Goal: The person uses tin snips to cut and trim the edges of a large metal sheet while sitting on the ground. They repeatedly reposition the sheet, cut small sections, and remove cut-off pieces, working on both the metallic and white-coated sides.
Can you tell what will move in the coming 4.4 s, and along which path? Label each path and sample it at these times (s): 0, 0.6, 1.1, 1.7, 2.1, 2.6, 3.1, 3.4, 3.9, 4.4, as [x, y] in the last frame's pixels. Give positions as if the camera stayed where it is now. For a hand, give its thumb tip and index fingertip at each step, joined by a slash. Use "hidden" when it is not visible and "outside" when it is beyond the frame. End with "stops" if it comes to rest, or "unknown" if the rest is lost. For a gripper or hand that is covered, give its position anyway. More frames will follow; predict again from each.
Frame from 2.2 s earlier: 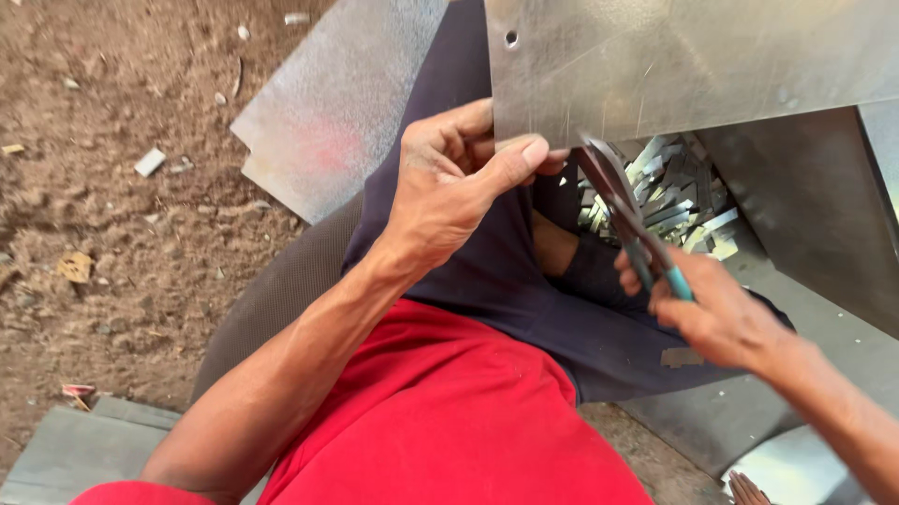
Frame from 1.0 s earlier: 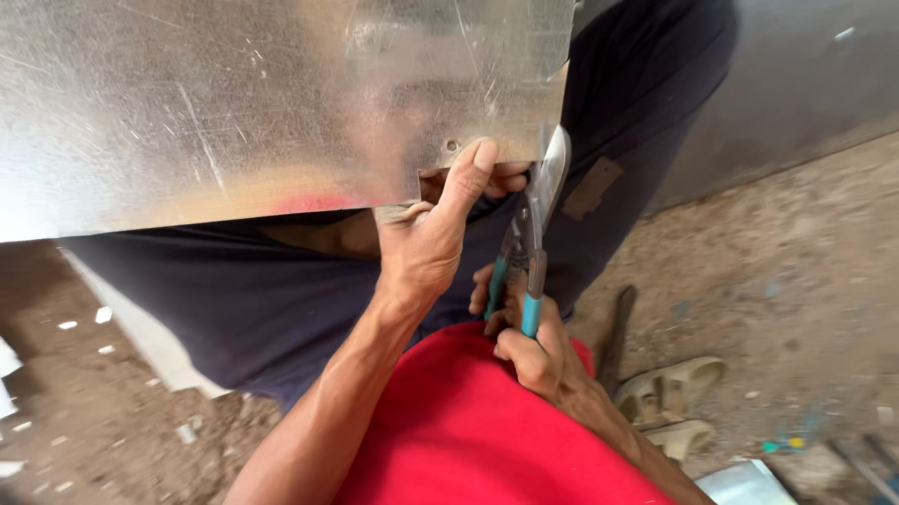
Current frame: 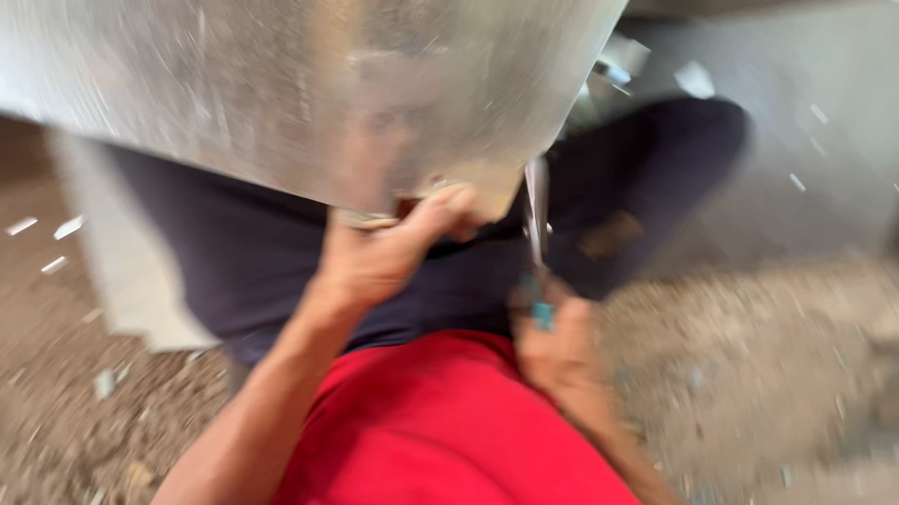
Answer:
tin snips with teal handles: [538, 241] [471, 125] [482, 111] [468, 123] [492, 115] [458, 187] [465, 174] [433, 190] [478, 261] [480, 332]
large metal sheet with notched corners: [323, 91] [155, 134] [170, 124] [170, 138] [179, 133] [199, 144] [190, 128] [199, 138] [30, 71] outside
left hand: [449, 204]/[450, 195] [181, 201]/[205, 174] [198, 185]/[211, 166] [198, 192]/[207, 175] [203, 194]/[214, 178] [235, 186]/[244, 176] [202, 211]/[205, 200] [211, 211]/[213, 208] outside [73, 185]/[121, 193]
right hand: [527, 299]/[523, 292] [477, 213]/[447, 193] [475, 208]/[450, 185] [442, 229]/[433, 218] [503, 184]/[501, 175] [426, 314]/[407, 286] [442, 276]/[418, 252] [423, 272]/[408, 260] [497, 321]/[493, 293] [510, 196]/[488, 177]

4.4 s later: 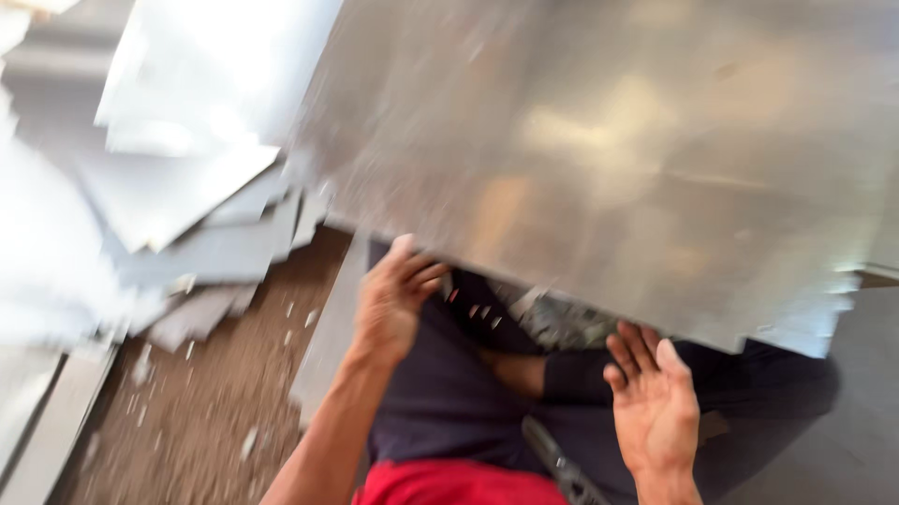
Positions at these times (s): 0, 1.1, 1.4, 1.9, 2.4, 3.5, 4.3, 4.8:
large metal sheet with embossed ring: hidden [630, 45] [643, 37] [628, 94] [717, 211] [714, 273] [715, 288] [721, 300]
small brown metal template: [714, 428] [714, 428] [714, 428] [714, 428] [714, 428] [891, 504] [833, 480] [758, 466]
left hand: [409, 248]/[421, 261] [636, 75]/[595, 88] [608, 132]/[608, 72] [600, 275]/[606, 260] [699, 392]/[797, 338] [718, 364]/[811, 378] [738, 379]/[810, 379] [731, 433]/[793, 425]
right hand: [665, 357]/[646, 339] [802, 163]/[802, 150] [761, 220]/[806, 188] outside [761, 483]/[749, 447] [892, 504]/[877, 478] [798, 432]/[792, 435] [770, 502]/[786, 498]

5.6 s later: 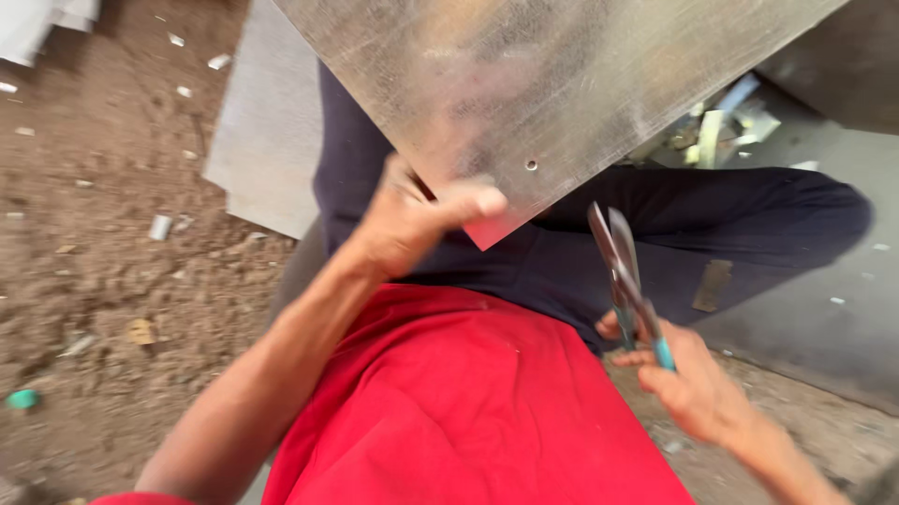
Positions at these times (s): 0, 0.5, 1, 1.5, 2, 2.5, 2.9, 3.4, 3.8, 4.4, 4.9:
tin snips with teal handles: [628, 288] [598, 246] [633, 279] [584, 305] [602, 299] [602, 298] [647, 291] [641, 331] [621, 279] [621, 256] [611, 318]
large metal sheet with embossed ring: [541, 84] [473, 81] [539, 49] [667, 101] [638, 105] [634, 100] [611, 71] [609, 36] [679, 13] [695, 42] [681, 53]
left hand: [480, 196]/[476, 166] [448, 198]/[447, 156] [595, 182]/[599, 176] [722, 212]/[719, 207] [694, 223]/[688, 210] [684, 233]/[684, 227] [676, 226]/[682, 213] [707, 218]/[704, 197] [755, 182]/[741, 177] [773, 199]/[764, 189] [787, 194]/[759, 195]
right hand: [647, 375]/[615, 325] [609, 313]/[585, 285] [647, 360]/[619, 315] [626, 355]/[611, 298] [643, 323]/[624, 300] [653, 298]/[629, 287] [684, 327]/[673, 328] [649, 367]/[637, 351] [660, 321]/[647, 272] [670, 292]/[658, 270] [632, 356]/[615, 320]

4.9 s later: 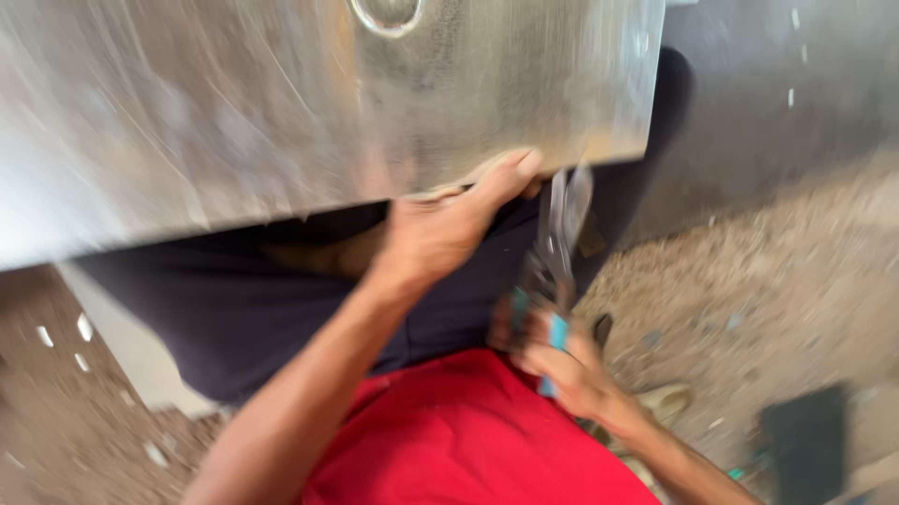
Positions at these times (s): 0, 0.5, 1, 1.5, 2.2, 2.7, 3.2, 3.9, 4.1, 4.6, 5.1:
tin snips with teal handles: [553, 274] [479, 243] [465, 223] [447, 239] [507, 226] [514, 218] [534, 237] [529, 207] [531, 209] [502, 198] [509, 191]
large metal sheet with embossed ring: [316, 105] [249, 170] [227, 178] [248, 179] [261, 125] [293, 125] [278, 101] [297, 120] [297, 116] [289, 125] [268, 119]
left hand: [522, 161]/[520, 158] [306, 274]/[275, 225] [287, 284]/[267, 240] [306, 306]/[278, 287] [449, 147]/[455, 125] [472, 141]/[474, 118] [113, 141]/[177, 178] [353, 154]/[379, 143] [345, 160]/[365, 148] [353, 156]/[369, 140] [386, 127]/[398, 115]
right hand: [529, 351]/[503, 320] [538, 311]/[493, 264] [514, 277]/[511, 260] [507, 287]/[503, 276] [507, 319]/[484, 295] [506, 308]/[491, 288] [542, 317]/[526, 313] [564, 283]/[539, 257] [564, 286]/[539, 258] [546, 266]/[530, 244] [509, 290]/[484, 259]

